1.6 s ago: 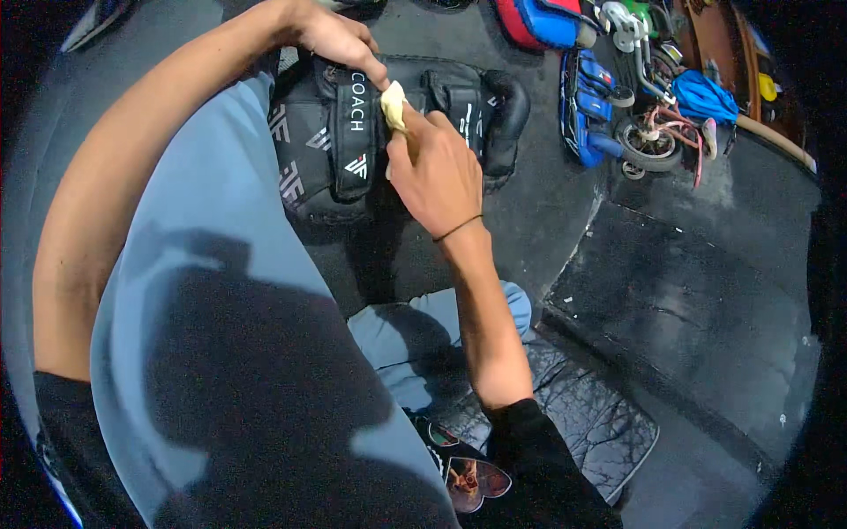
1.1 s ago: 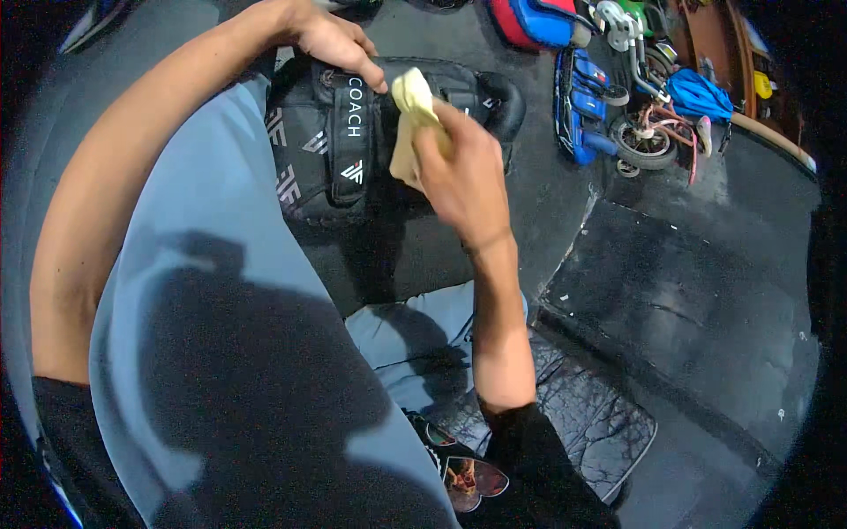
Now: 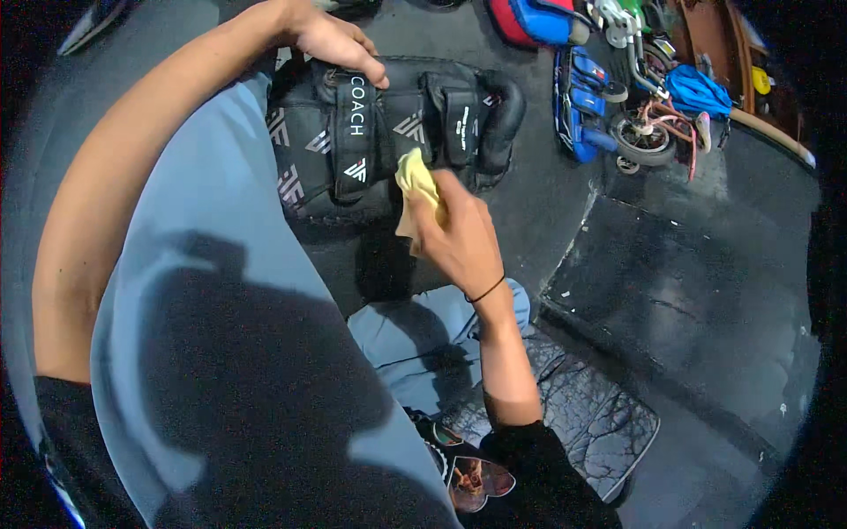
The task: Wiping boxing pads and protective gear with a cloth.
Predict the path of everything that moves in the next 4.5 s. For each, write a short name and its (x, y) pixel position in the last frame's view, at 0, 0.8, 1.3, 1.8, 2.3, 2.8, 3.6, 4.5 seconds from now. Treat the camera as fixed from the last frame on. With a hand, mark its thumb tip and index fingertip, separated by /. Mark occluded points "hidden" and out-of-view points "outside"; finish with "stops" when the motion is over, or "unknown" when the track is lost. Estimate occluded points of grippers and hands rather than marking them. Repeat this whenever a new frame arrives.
black Thai kick pad: (390, 139) (392, 138) (388, 139) (390, 132) (387, 133) (393, 134) (392, 130) (404, 189)
yellow cloth: (416, 188) (413, 161) (405, 112) (405, 85) (401, 96) (406, 122) (408, 86) (492, 187)
left hand: (379, 88)/(367, 61) (382, 89)/(367, 62) (393, 83)/(365, 58) (357, 105)/(399, 48) (384, 86)/(365, 77) (383, 86)/(364, 84) (351, 93)/(396, 60) (447, 123)/(447, 83)
right hand: (420, 191)/(429, 180) (415, 166)/(417, 150) (408, 122)/(415, 107) (411, 99)/(418, 85) (409, 112)/(414, 100) (418, 132)/(416, 119) (421, 97)/(422, 90) (498, 181)/(507, 169)

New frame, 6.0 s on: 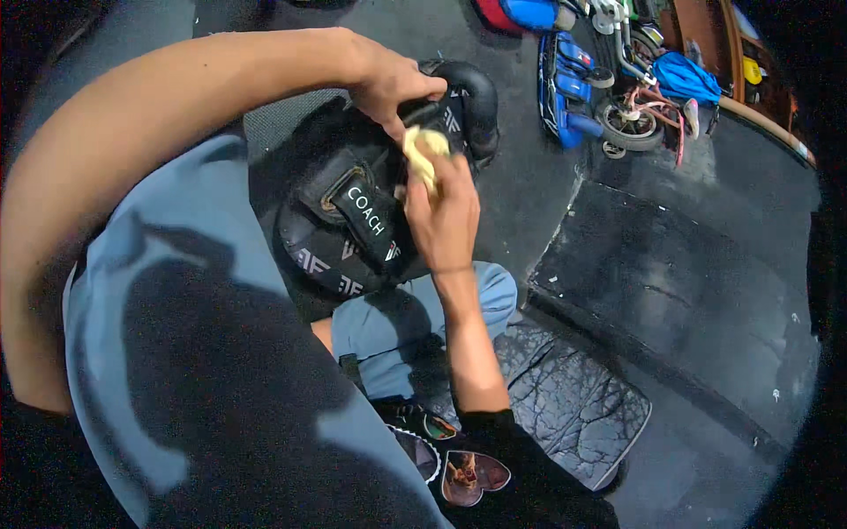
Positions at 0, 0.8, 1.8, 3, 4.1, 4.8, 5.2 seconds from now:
black Thai kick pad: (388, 185) (385, 182) (399, 167) (384, 184) (393, 184) stops
yellow cloth: (423, 152) (466, 221) (463, 213) (446, 103) (382, 108) (374, 126) (403, 94)
left hand: (398, 139)/(434, 100) (416, 148)/(440, 115) (407, 103)/(413, 93) (539, 78)/(507, 105) (450, 103)/(421, 88) (432, 122)/(410, 105) (450, 56)/(426, 55)
right hand: (414, 174)/(420, 153) (468, 204)/(468, 199) (466, 209)/(470, 197) (529, 99)/(488, 78) (438, 164)/(471, 135) (421, 159)/(451, 126) (428, 157)/(454, 125)

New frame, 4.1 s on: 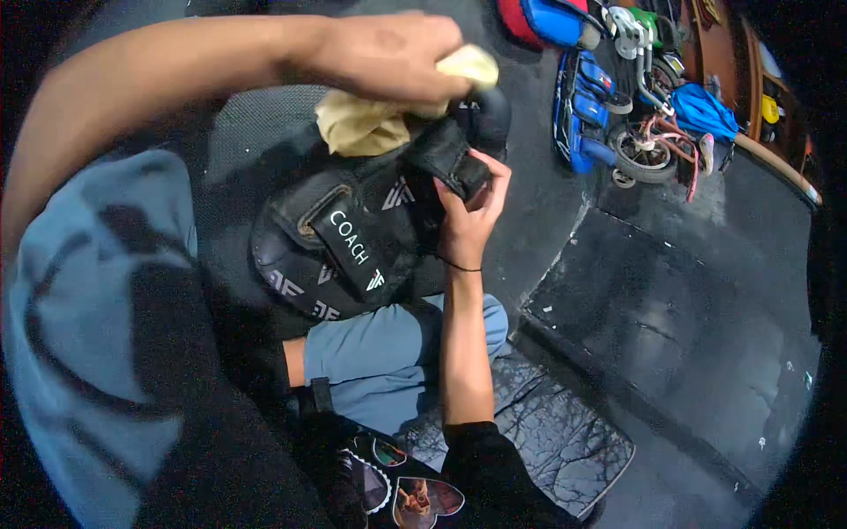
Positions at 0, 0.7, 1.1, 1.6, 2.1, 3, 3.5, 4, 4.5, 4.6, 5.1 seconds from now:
black Thai kick pad: (381, 205) (383, 200) (382, 203) (374, 208) (353, 241) (384, 196) stops
yellow cloth: (377, 116) (367, 136) (403, 101) (405, 156) (495, 233) (487, 199) (481, 244) (435, 233) (462, 264) (486, 246) (464, 224)
left hand: (456, 117)/(424, 96) (433, 136)/(411, 114) (461, 62)/(435, 59) (472, 156)/(429, 154) (612, 251)/(595, 207) (467, 187)/(431, 167) (469, 174)/(434, 161) (463, 168)/(441, 155) (467, 169)/(438, 156) (463, 163)/(435, 152) (458, 142)/(434, 121)
right hand: (437, 183)/(476, 154) (418, 176)/(455, 142) (427, 174)/(459, 141) (427, 180)/(462, 138) (558, 263)/(556, 236) (500, 206)/(499, 201) (502, 219)/(495, 214) (437, 248)/(440, 213) (487, 249)/(488, 236) (519, 234)/(515, 226) (470, 224)/(472, 213)

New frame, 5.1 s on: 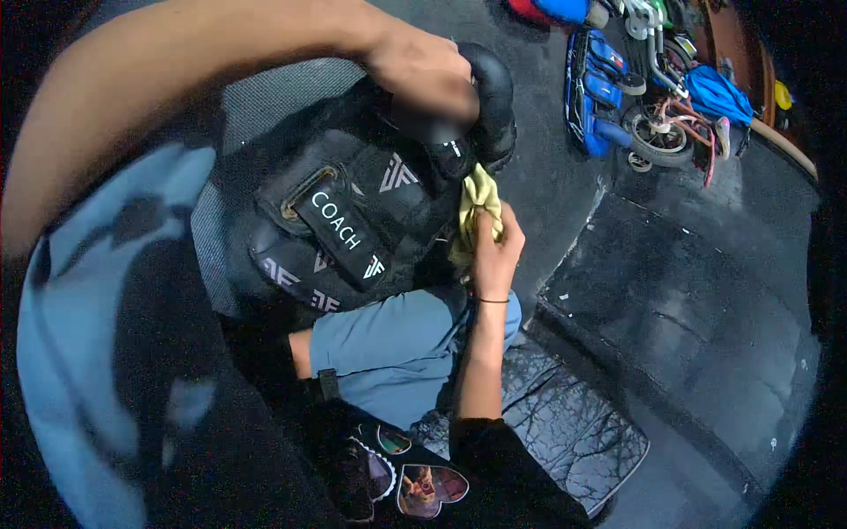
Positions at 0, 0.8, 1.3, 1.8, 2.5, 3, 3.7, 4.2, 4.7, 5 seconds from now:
black Thai kick pad: (381, 181) (379, 179) (376, 179) (378, 179) (380, 178) (370, 173) (384, 167) (389, 165) stops
yellow cloth: (476, 209) (431, 96) (488, 176) (463, 191) (497, 209) (598, 138) (471, 27) (449, 35) (501, 72) (497, 53)
left hand: (464, 122)/(439, 102) (387, 130)/(435, 85) (383, 127)/(428, 74) unknown
right hand: (483, 208)/(485, 197) (427, 112)/(445, 102) (496, 158)/(513, 135) (477, 190)/(487, 177) (512, 202)/(510, 198) (669, 160)/(648, 122) (464, 19)/(481, 22) (453, 39)/(453, 33) (545, 63)/(527, 51) (470, 45)/(495, 33)

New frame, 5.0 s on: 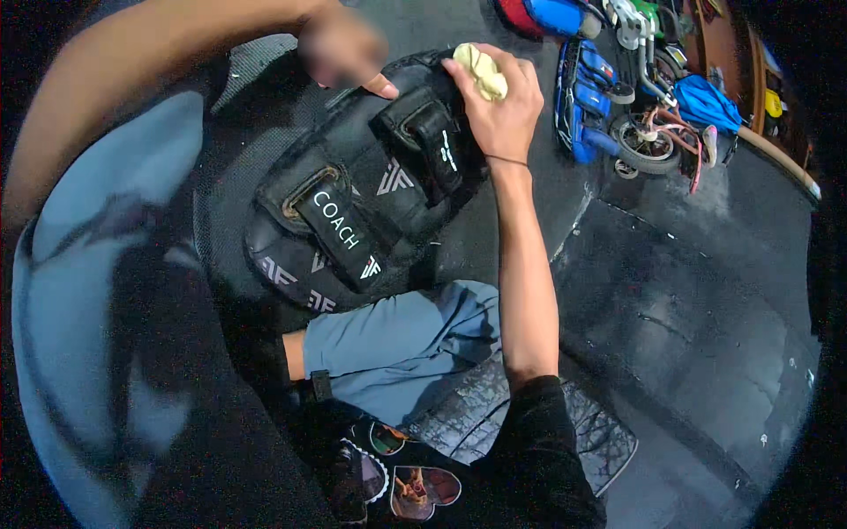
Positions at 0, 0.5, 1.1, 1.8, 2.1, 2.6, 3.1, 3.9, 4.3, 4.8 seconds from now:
yellow cloth: (480, 71) (475, 121) (503, 97) (487, 135) (498, 135) (485, 155) (527, 151) (486, 55) (487, 39) (311, 102)
left hand: (399, 99)/(330, 88) (394, 103)/(329, 95) (398, 103)/(337, 96) (393, 101)/(335, 91) (414, 108)/(357, 95) (393, 100)/(335, 91) (393, 101)/(333, 96) (382, 91)/(338, 89) (345, 73)/(330, 73) (340, 62)/(333, 70)
right hand: (454, 64)/(479, 51) (489, 120)/(485, 98) (517, 77)/(515, 83) (466, 130)/(516, 108) (503, 126)/(515, 130) (465, 147)/(511, 128) (545, 147)/(531, 141) (488, 26)/(484, 42) (504, 16)/(486, 20) (318, 69)/(325, 86)

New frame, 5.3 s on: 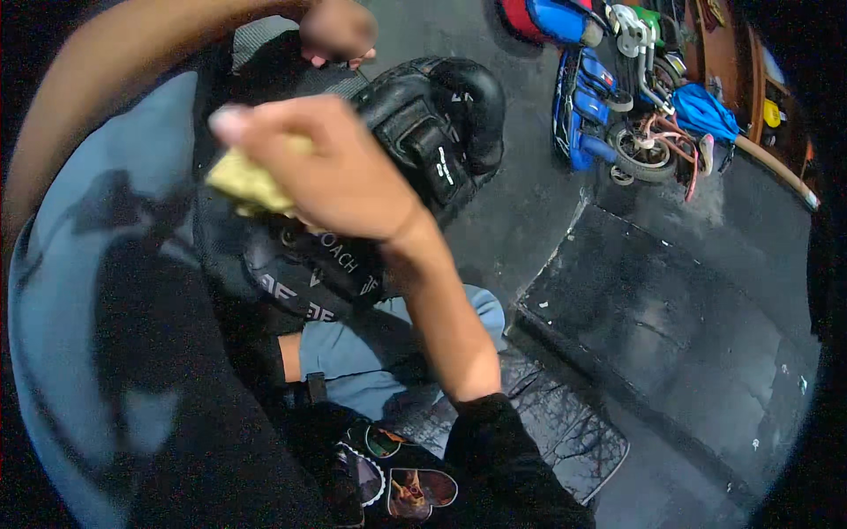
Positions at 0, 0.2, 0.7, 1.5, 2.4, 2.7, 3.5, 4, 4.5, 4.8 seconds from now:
black Thai kick pad: (390, 165) (390, 165) (374, 186) (424, 181) (423, 156) (412, 163) (404, 157) (405, 160) (452, 151) (519, 172)
yellow cloth: (254, 179) (470, 206) (442, 247) (471, 202) (320, 175) (379, 244) (550, 183) (392, 202) (342, 254) (339, 227)
left hand: (365, 63)/(349, 68) (412, 61)/(398, 58) (400, 173)/(460, 147) (455, 99)/(449, 102) (460, 39)/(423, 84) (460, 90)/(415, 94) (442, 96)/(402, 90) (447, 103)/(406, 60) (441, 121)/(420, 95) (471, 143)/(482, 81)
right hand: (239, 138)/(257, 172) (539, 157)/(473, 173) (469, 194)/(442, 198) (485, 166)/(495, 143) (325, 200)/(326, 154) (374, 251)/(394, 221) (538, 170)/(544, 166) (387, 213)/(396, 206) (330, 254)/(349, 242) (328, 221)/(348, 210)

